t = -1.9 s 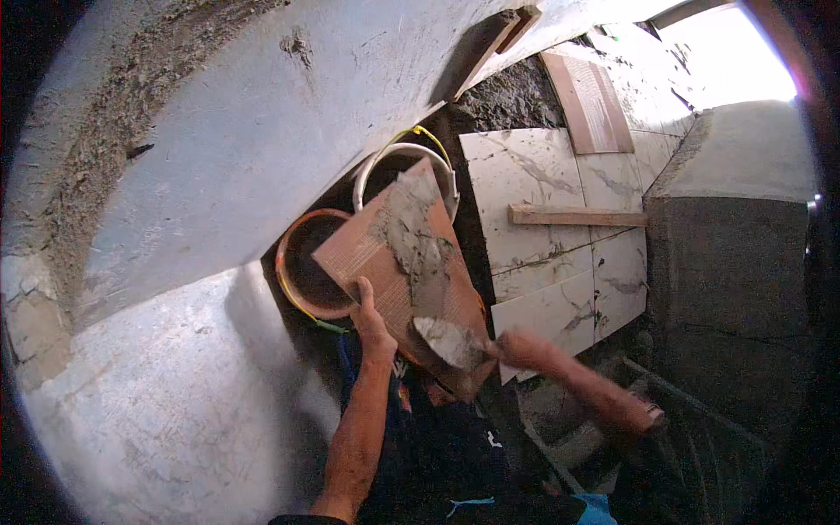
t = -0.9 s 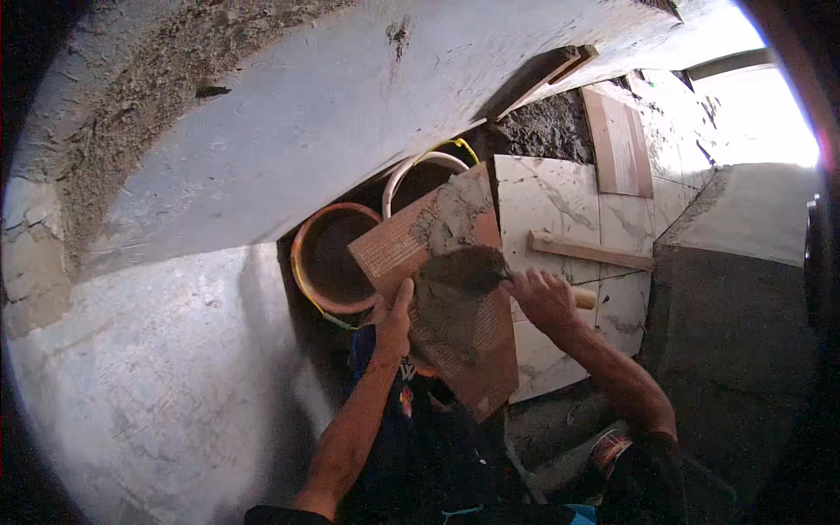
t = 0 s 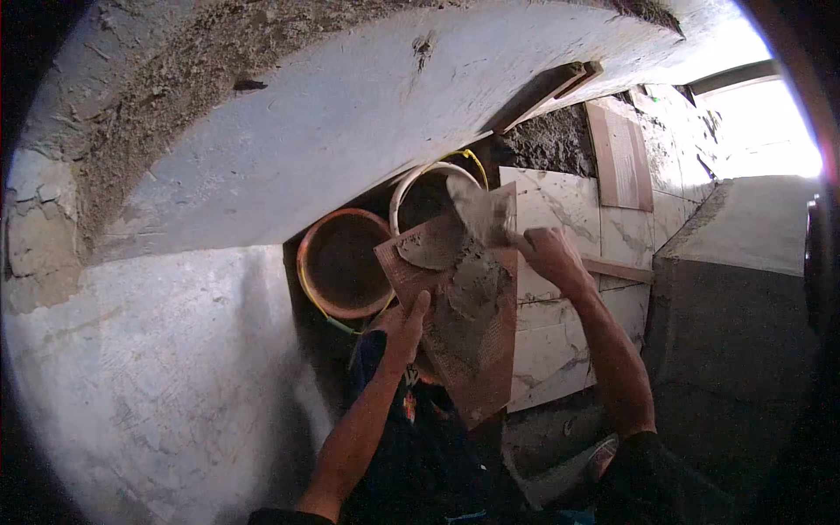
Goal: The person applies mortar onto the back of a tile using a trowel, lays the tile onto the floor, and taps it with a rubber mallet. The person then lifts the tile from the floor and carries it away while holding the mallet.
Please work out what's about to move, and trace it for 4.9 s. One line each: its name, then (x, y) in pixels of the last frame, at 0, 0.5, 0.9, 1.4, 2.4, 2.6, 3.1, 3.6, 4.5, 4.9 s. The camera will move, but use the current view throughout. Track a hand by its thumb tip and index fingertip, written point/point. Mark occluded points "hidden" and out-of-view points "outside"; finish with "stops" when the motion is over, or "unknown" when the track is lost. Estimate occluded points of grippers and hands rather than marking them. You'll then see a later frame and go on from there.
cut marble-pattern tile: (459, 295) (452, 300) (460, 315) (453, 287) (437, 303) (432, 323) (365, 368) (371, 382) (358, 297) (361, 306)
wooden-handled trowel: (488, 219) (472, 352) (472, 276) (487, 421) (504, 289) (514, 333) (382, 238) (354, 257) (363, 239) (391, 305)
left hand: (419, 295)/(429, 296) (396, 288)/(401, 319) (409, 292)/(404, 322) (388, 283)/(393, 287) (377, 295)/(384, 296) (369, 309)/(372, 311) (319, 386)/(329, 382) (334, 409)/(347, 411) (310, 326)/(325, 333) (312, 325)/(331, 327)
right hand: (517, 227)/(534, 242) (512, 352)/(518, 347) (513, 290)/(521, 285) (526, 421)/(532, 418) (549, 298)/(560, 309) (547, 335)/(560, 340) (415, 260)/(418, 252) (377, 263)/(382, 260) (401, 243)/(410, 242) (425, 299)/(433, 297)

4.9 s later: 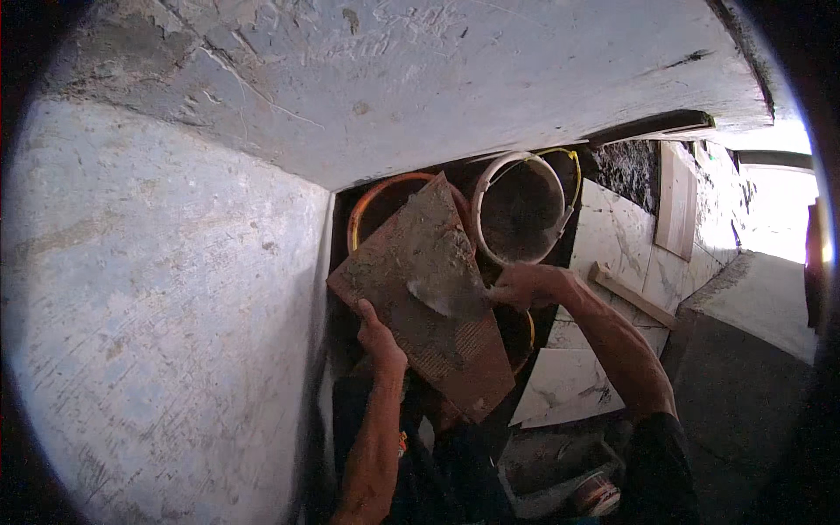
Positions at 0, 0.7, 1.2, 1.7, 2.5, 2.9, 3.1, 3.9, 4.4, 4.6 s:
cut marble-pattern tile: (423, 289) (419, 281) (419, 279) (417, 288) (418, 310) (424, 297) (423, 302) (425, 297) (419, 296) (410, 308)
wooden-handled trowel: (457, 295) (537, 393) (452, 306) (477, 275) (497, 355) (523, 371) (470, 264) (513, 422) (539, 376) (546, 293)
left hand: (361, 300)/(375, 306) (358, 287)/(366, 287) (364, 287)/(368, 288) (364, 288)/(365, 290) (353, 309)/(363, 312) (353, 297)/(361, 301) (357, 301)/(364, 304) (355, 297)/(367, 302) (352, 297)/(356, 301) (346, 323)/(348, 323)
right hand: (500, 297)/(505, 297) (567, 398)/(573, 394) (481, 321)/(490, 310) (500, 305)/(510, 303) (528, 354)/(542, 354) (555, 377)/(567, 380) (506, 287)/(509, 284) (548, 431)/(556, 426) (571, 386)/(579, 385) (573, 326)/(577, 317)

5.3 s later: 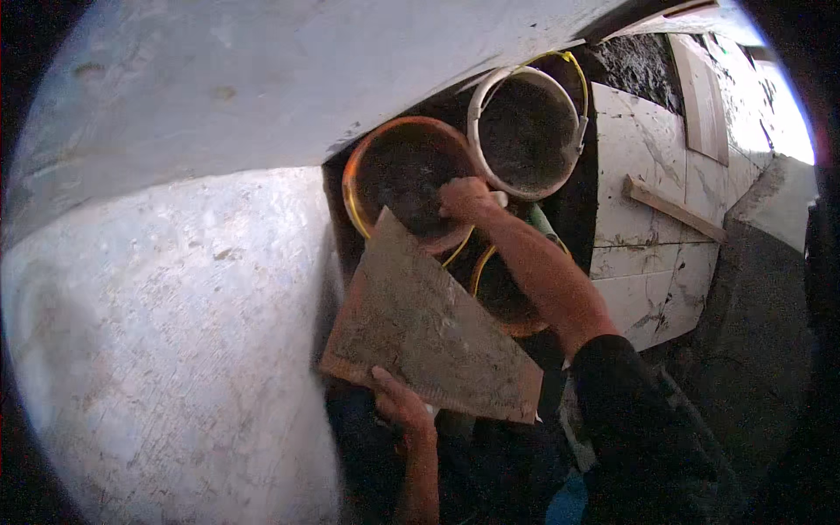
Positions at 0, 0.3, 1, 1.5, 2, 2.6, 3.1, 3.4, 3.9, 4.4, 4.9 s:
cut marble-pattern tile: (420, 331) (416, 304) (428, 247) (428, 257) (433, 263) (436, 263) (432, 264) (435, 264) (429, 300) (514, 313) (765, 349)
wooden-handled trowel: (427, 197) (442, 180) (446, 181) (538, 312) (580, 353) (562, 334) (600, 327) (549, 390) (532, 305) (537, 310) (537, 310)
left hand: (375, 371)/(378, 366) (371, 349)/(383, 343) (352, 295)/(372, 295) (354, 284)/(377, 282) (353, 289)/(379, 288) (363, 294)/(373, 299) (362, 293)/(377, 296) (361, 298)/(383, 295) (345, 331)/(361, 324) (422, 372)/(402, 345) unknown
right hand: (445, 209)/(452, 202) (498, 209)/(508, 197) (514, 195)/(521, 184) (594, 328)/(592, 315) (613, 369)/(614, 356) (593, 373)/(606, 377) (610, 377)/(607, 397) (572, 423)/(579, 433) (540, 330)/(544, 330) (591, 404)/(603, 388) (687, 418)/(707, 414)

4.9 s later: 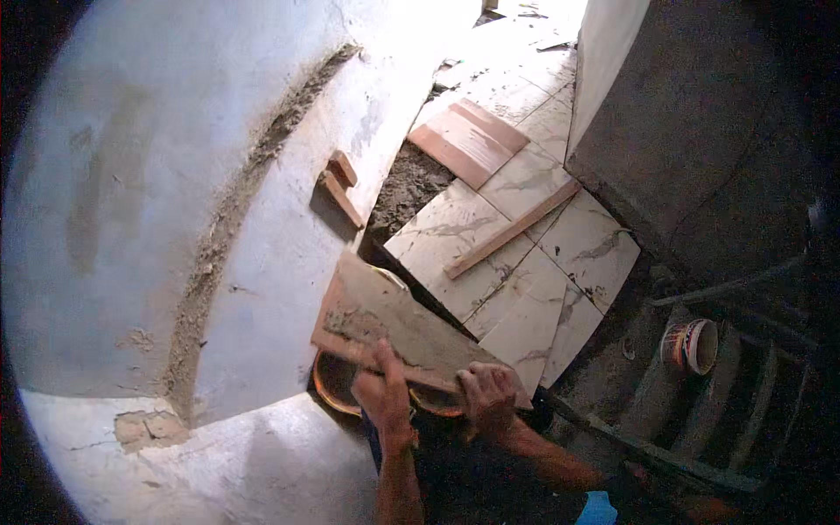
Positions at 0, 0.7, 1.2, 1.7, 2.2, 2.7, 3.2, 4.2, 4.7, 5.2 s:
cut marble-pattern tile: (400, 335) (468, 232) (413, 197) stops
left hand: (382, 342)/(382, 346) (407, 359)/(394, 350) (398, 350)/(387, 341) (393, 340)/(383, 336) stops
right hand: (458, 385)/(465, 373) (492, 247)/(487, 251) (427, 212)/(426, 212) (420, 210)/(420, 213) (419, 213)/(420, 215) (421, 212)/(420, 214) (417, 208)/(417, 210) stops

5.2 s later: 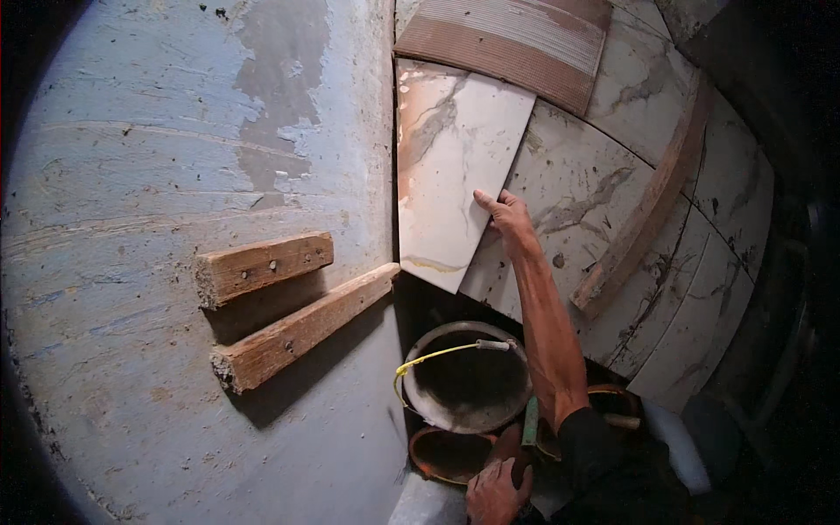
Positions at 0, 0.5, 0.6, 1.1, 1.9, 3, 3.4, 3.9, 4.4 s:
cut marble-pattern tile: (454, 168) (451, 165) (450, 164) (447, 163) (448, 162) (451, 161) (457, 159) (453, 162) (439, 191)
left hand: (528, 470)/(510, 461) (528, 469)/(510, 460) (527, 470)/(510, 461) (530, 471)/(508, 462) (532, 473)/(509, 465) (436, 275)/(435, 280) (435, 277)/(435, 281) (434, 275)/(433, 281) (424, 275)/(424, 276)
right hand: (476, 193)/(479, 197) (475, 191)/(478, 204) (473, 191)/(481, 209) (485, 174)/(484, 202) (492, 153)/(495, 173) (534, 127)/(529, 107) (531, 126)/(526, 109) (530, 123)/(523, 107) (539, 138)/(538, 108)

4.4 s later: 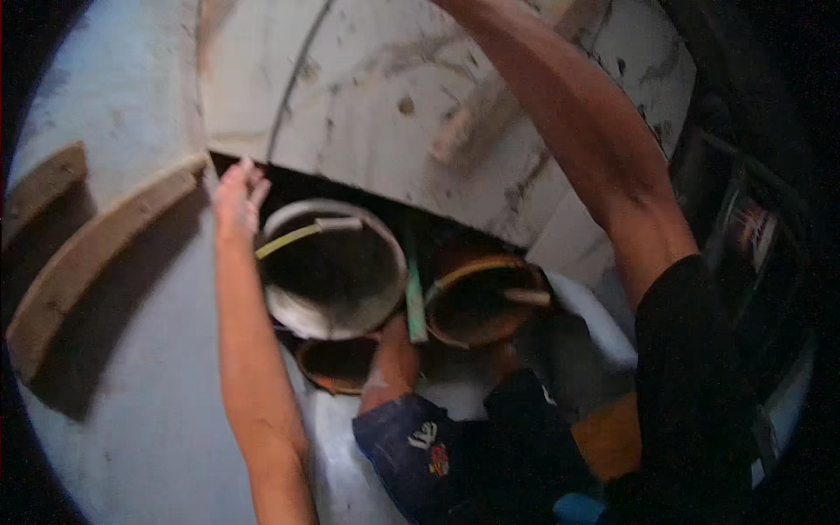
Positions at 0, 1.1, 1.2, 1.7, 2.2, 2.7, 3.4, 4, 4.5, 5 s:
cut marble-pattern tile: (252, 59) (258, 21) stops
green-handled rubber mallet: (415, 295) (470, 317) (482, 330) (565, 243) outside outside outside outside outside outside
left hand: (244, 162)/(248, 164) (384, 356)/(355, 350) (379, 354)/(355, 347) (315, 240)/(302, 231) (282, 156)/(280, 158) (269, 153)/(266, 153) (271, 153)/(268, 155) (273, 152)/(269, 155) (271, 150)/(273, 160) (273, 150)/(277, 157)
right hand: outside (478, 334)/(475, 332) (496, 355)/(492, 351) (569, 292)/(575, 275) outside/(406, 9) outside/(375, 8) outside/(374, 7) (349, 8)/(376, 9) outside outside

